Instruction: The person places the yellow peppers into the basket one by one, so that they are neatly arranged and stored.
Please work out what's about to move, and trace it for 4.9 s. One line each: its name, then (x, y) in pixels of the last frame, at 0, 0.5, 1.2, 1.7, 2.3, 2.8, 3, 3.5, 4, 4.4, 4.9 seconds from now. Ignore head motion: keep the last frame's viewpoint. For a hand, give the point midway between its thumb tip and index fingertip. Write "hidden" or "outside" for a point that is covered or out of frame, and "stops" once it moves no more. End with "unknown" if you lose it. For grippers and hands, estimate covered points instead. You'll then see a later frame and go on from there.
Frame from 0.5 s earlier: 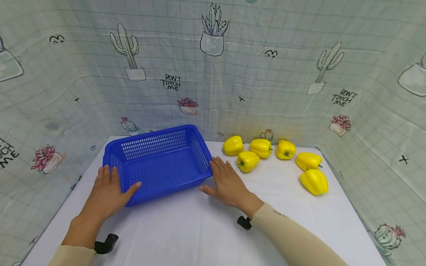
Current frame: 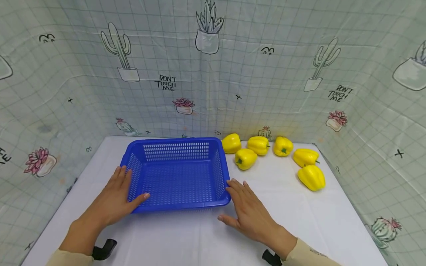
blue plastic basket: (176, 174) (185, 181) (182, 182) (182, 182) (182, 182) (182, 183) (182, 183) (185, 182) (188, 181) stops
yellow bell pepper: (311, 177) (311, 177) (311, 177) (311, 177) (310, 178) (304, 176) (303, 174) (295, 162) (253, 143) (224, 142) (204, 144)
left hand: (142, 181) (150, 186) (139, 175) (140, 173) (139, 176) (140, 190) (140, 190) unknown
right hand: (224, 199) (237, 198) (287, 168) (311, 174) (312, 176) (306, 176) (304, 175) (295, 163) (255, 144) (227, 143) (206, 145)

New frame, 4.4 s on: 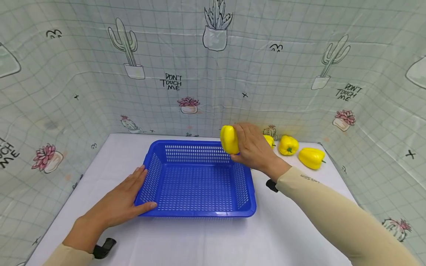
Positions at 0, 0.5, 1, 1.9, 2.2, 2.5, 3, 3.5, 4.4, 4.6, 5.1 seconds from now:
yellow bell pepper: (231, 140) (210, 142) (187, 155) (171, 167) stops
right hand: (234, 141) (212, 143) (189, 156) (173, 168) (172, 169) (171, 169) (182, 149) (225, 128) (255, 156) (257, 160) (255, 155)

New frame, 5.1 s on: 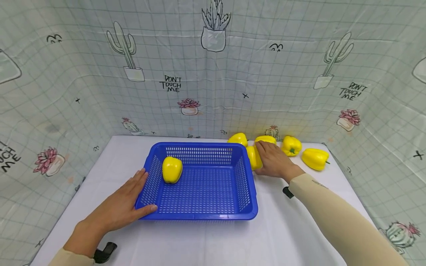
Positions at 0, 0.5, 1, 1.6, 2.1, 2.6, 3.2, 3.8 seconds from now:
yellow bell pepper: (255, 157) (257, 155) (260, 147) (224, 134) (198, 162) (199, 170) stops
right hand: (256, 156) (257, 155) (261, 146) (225, 135) (201, 164) (201, 171) (200, 171) (206, 155)

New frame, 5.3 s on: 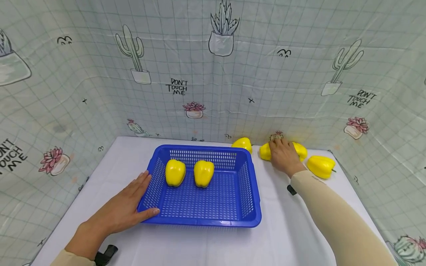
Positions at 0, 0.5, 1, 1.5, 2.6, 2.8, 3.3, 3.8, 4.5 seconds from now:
yellow bell pepper: (268, 151) (270, 153) (270, 154) (270, 153) (228, 168) (227, 171) (227, 175) stops
right hand: (271, 148) (269, 150) (272, 154) (272, 154) (229, 167) (228, 170) (227, 174) (227, 175) (233, 161)

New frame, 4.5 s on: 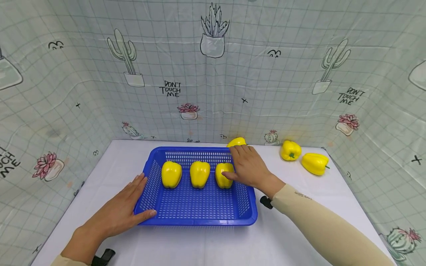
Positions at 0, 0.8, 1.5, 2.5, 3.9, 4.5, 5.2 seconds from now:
yellow bell pepper: (315, 164) (313, 164) (312, 164) (312, 164) (297, 154) (252, 144) (181, 179)
right hand: (228, 161) (298, 150) (314, 161) (313, 165) (298, 155) (252, 143) (183, 180)

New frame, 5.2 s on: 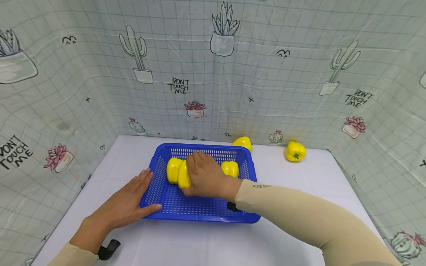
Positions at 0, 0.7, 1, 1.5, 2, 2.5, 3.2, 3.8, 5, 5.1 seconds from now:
yellow bell pepper: (187, 175) (172, 194) (169, 196) stops
right hand: (189, 177) (174, 193) (170, 195) (168, 194) (182, 175) (202, 153) (235, 140) (270, 140) (291, 151) (291, 152)

